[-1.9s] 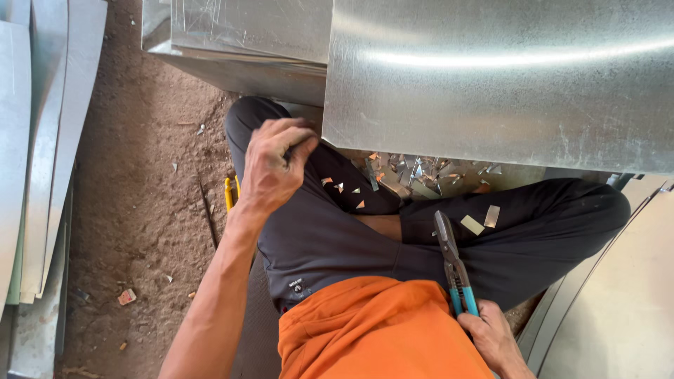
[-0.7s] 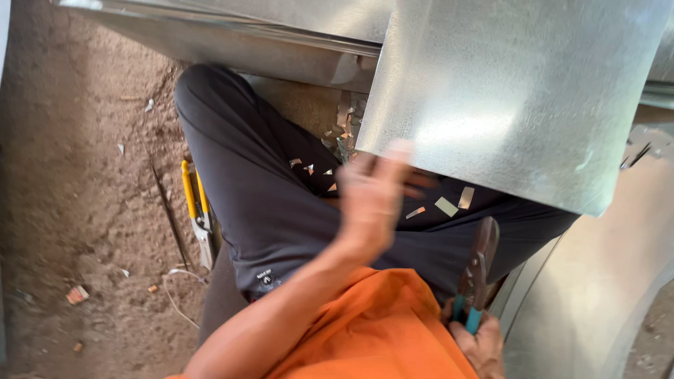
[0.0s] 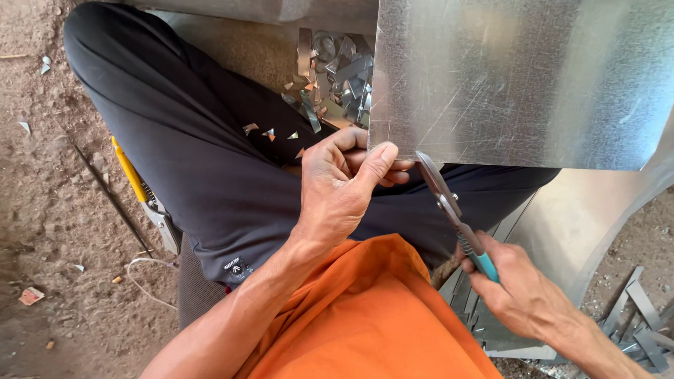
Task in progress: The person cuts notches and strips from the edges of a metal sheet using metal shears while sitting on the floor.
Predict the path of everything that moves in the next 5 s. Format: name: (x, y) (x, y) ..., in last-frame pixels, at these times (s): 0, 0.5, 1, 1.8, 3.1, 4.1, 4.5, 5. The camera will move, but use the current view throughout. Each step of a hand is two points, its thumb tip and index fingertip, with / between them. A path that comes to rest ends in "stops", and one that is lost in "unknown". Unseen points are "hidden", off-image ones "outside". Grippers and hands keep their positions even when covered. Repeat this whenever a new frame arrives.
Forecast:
teal-handled metal shears: (453, 214) (456, 209) (493, 253) (493, 216) (416, 222) (488, 232) (506, 217) (494, 218)
galvanized metal sheet: (521, 79) (523, 77) (394, 46) (376, 51) (431, 63) (360, 20) (346, 22) outside
left hand: (390, 146)/(393, 148) (410, 63)/(393, 97) (491, 157)/(488, 157) (520, 151)/(516, 138) (352, 187)/(338, 131) (504, 163)/(493, 157) (525, 166)/(520, 160) (497, 157)/(488, 148)
right hand: (474, 274)/(467, 260) (480, 264)/(484, 267) (459, 311)/(443, 287) (464, 268)/(455, 269) (436, 292)/(413, 245) (452, 290)/(441, 248) (470, 278)/(469, 226) (489, 270)/(488, 254)

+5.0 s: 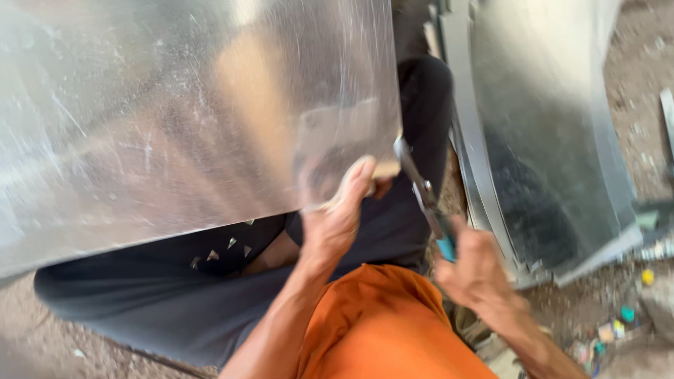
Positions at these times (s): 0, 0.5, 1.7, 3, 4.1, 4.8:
teal-handled metal shears: (427, 200) (424, 235) (381, 234) (270, 260) (381, 217) (385, 209)
galvanized metal sheet: (200, 116) (212, 130) (522, 126) stops
galvanized metal sheet: hidden outside outside (66, 208) (198, 173) (204, 176)
left hand: (366, 167)/(365, 157) (329, 210)/(330, 203) (462, 206)/(465, 195) (160, 274)/(145, 243) (322, 189)/(326, 180) (334, 188)/(330, 171)
right hand: (447, 252)/(443, 235) (427, 288)/(420, 282) (389, 266)/(387, 262) (300, 315)/(290, 299) (387, 294)/(360, 248) (391, 276)/(384, 264)

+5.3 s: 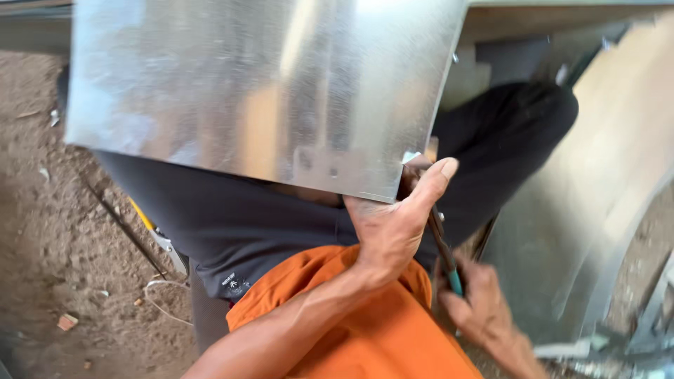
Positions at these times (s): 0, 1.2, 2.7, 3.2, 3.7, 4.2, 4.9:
teal-handled metal shears: (440, 242) (460, 233) (404, 244) (417, 260) (365, 258) (365, 240) (421, 250)
galvanized metal sheet: (263, 89) (352, 109) (256, 108) (286, 105) (389, 96) (384, 107) outside
left hand: (448, 162)/(424, 168) (460, 187)/(464, 176) (308, 224)/(317, 199) (332, 206)/(310, 188) (274, 207)/(279, 191) (287, 217)/(254, 208) (425, 208)/(418, 179)
right hand: (448, 289)/(443, 274) (431, 291)/(422, 275) (418, 313)/(416, 296) (419, 311)/(436, 315) (375, 323)/(366, 257) (390, 302)/(380, 283) (427, 277)/(422, 251)

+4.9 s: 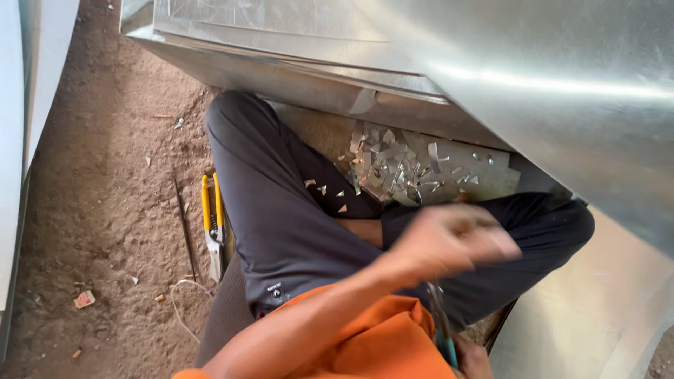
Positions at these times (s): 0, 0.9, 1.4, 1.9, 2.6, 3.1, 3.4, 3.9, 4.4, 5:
teal-handled metal shears: (440, 321) (397, 204) (410, 215) (459, 285) (444, 262) (451, 266) (490, 319) (500, 288) (483, 303) (430, 269)
galvanized metal sheet: (558, 84) (403, 74) (392, 71) (400, 85) (516, 127) (530, 145) (522, 147) (462, 135) (453, 134) (444, 131)
left hand: (496, 246)/(486, 229) (314, 159)/(297, 157) (300, 153)/(295, 150) (342, 154)/(339, 189) (429, 185)/(433, 185) (447, 115)/(431, 142) (469, 171)/(461, 196) (516, 235)/(510, 229) (523, 226)/(518, 221) (394, 204)/(394, 207)
right hand: (442, 349)/(440, 323) (427, 251)/(404, 220) (447, 240)/(443, 237) (450, 339)/(446, 331) (426, 311)/(420, 300) (438, 315)/(434, 311) (459, 361)/(454, 324) (467, 329)/(460, 312) (449, 347)/(443, 351) (448, 337)/(424, 275)

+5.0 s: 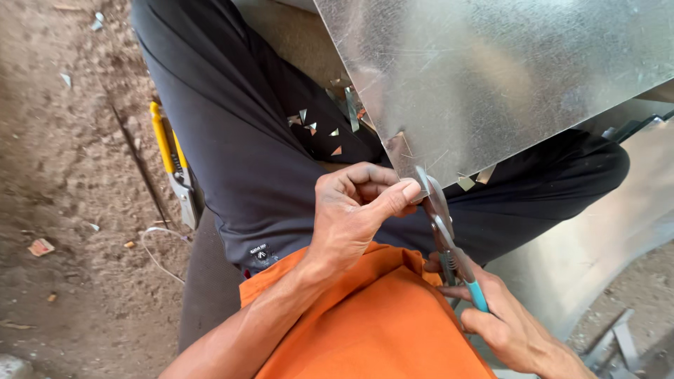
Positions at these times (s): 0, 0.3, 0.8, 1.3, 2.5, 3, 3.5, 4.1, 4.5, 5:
teal-handled metal shears: (445, 237) (444, 238) (442, 237) (443, 234) (553, 226) (552, 227) (510, 265) (517, 232) (490, 247) (457, 264)
galvanized metal sheet: (484, 74) (468, 70) (467, 81) (484, 71) (483, 27) (471, 40) (466, 39) (449, 48) (437, 39) (438, 19)
left hand: (410, 184)/(407, 184) (401, 188)/(398, 188) (404, 202)/(400, 204) (414, 214)/(405, 213) (562, 187)/(556, 176) (557, 194)/(549, 179) (555, 189)/(542, 167) (552, 191)/(546, 177) (577, 195)/(552, 182) (546, 168)/(554, 161)
right hand: (471, 318)/(437, 240) (470, 315)/(454, 254) (468, 307)/(455, 286) (461, 291)/(464, 285) (513, 274)/(509, 227) (510, 267)/(502, 267) (481, 325)/(471, 272) (493, 289)/(485, 279) (471, 306)/(460, 284) (447, 304)/(448, 307)

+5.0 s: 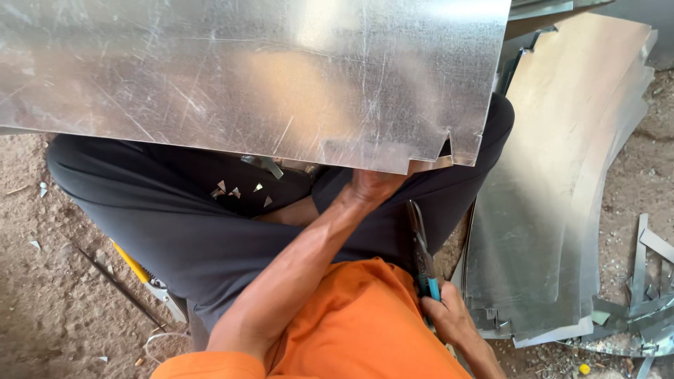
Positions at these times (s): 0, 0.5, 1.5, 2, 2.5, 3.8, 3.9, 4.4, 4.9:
teal-handled metal shears: (422, 256) (425, 251) (365, 225) (385, 222) (397, 273) (401, 188) (371, 194) (271, 198) (283, 197)
galvanized metal sheet: (263, 74) (257, 64) (304, 61) (318, 67) (323, 76) (551, 147) stops
galvanized metal sheet: hidden hidden hidden hidden outside outside (168, 25) (93, 69) (125, 76)
left hand: (418, 145)/(419, 137) (422, 155)/(421, 152) (250, 218)/(246, 184) (278, 226)/(265, 203) (397, 227)/(387, 204) (171, 164)/(72, 137) (120, 196)/(27, 197) (134, 199)/(134, 170) (89, 163)/(112, 180)
right hand: (425, 299)/(431, 301) (429, 295)/(433, 291) (404, 290)/(374, 251) (430, 268)/(431, 260) (400, 302)/(400, 297) (396, 249)/(383, 238) (383, 252)/(372, 250) (293, 257)/(280, 232) (310, 246)/(309, 243)

